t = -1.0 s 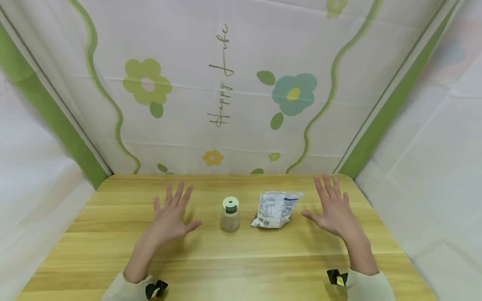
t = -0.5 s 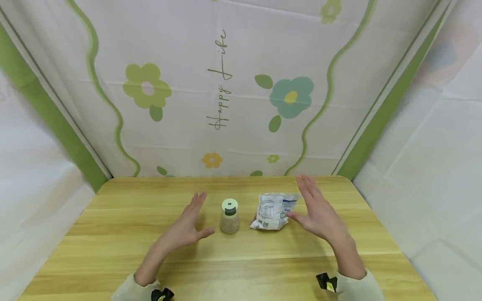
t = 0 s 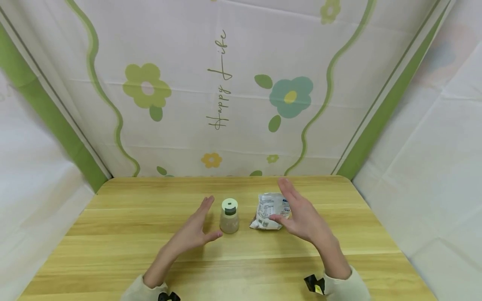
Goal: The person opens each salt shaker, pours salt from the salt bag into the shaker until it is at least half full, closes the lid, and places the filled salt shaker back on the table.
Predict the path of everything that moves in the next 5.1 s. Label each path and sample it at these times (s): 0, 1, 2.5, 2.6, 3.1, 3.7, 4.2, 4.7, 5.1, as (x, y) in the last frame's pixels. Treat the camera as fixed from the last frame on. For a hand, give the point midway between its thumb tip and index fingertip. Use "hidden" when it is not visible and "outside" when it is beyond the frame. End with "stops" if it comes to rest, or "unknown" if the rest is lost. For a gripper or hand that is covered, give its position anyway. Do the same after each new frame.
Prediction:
left hand: (216, 216) (223, 218) (234, 219) (234, 219) (234, 221) stops
right hand: (275, 200) (244, 209) (226, 207) stops

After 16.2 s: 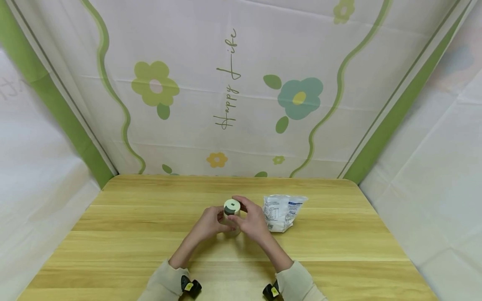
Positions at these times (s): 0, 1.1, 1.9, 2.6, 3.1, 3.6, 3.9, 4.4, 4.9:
pale green shaker lid: (232, 207) (235, 206) (247, 220) (256, 234) (264, 243) (271, 250) (275, 253) (279, 256) (280, 260)
right hand: (229, 209) (232, 206) (245, 222) (253, 238) (260, 245) (268, 254) (272, 257) (276, 261) (276, 267)

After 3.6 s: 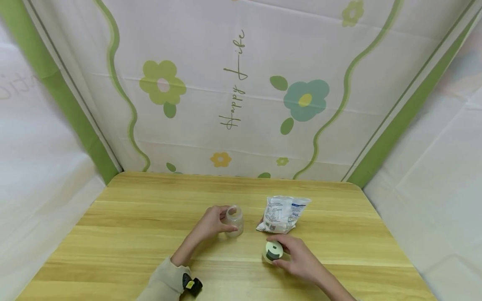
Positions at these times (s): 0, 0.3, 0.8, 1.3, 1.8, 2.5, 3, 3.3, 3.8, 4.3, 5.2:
pale green shaker lid: (273, 251) (277, 254) (281, 257) (282, 261) stops
right hand: (270, 255) (274, 258) (278, 262) (278, 268) (296, 240) (301, 222) (291, 218) (286, 223) (284, 222) (281, 222) (278, 220)

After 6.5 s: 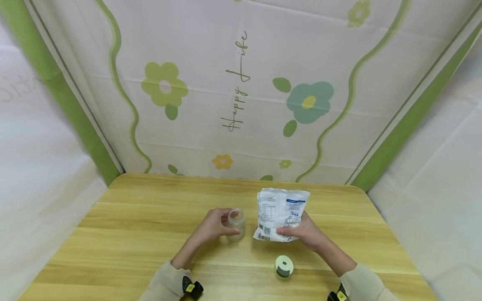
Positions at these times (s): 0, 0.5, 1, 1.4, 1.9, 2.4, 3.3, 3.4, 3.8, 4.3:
clear glass salt shaker jar: (236, 225) (243, 223) stops
left hand: (240, 224) (247, 222) stops

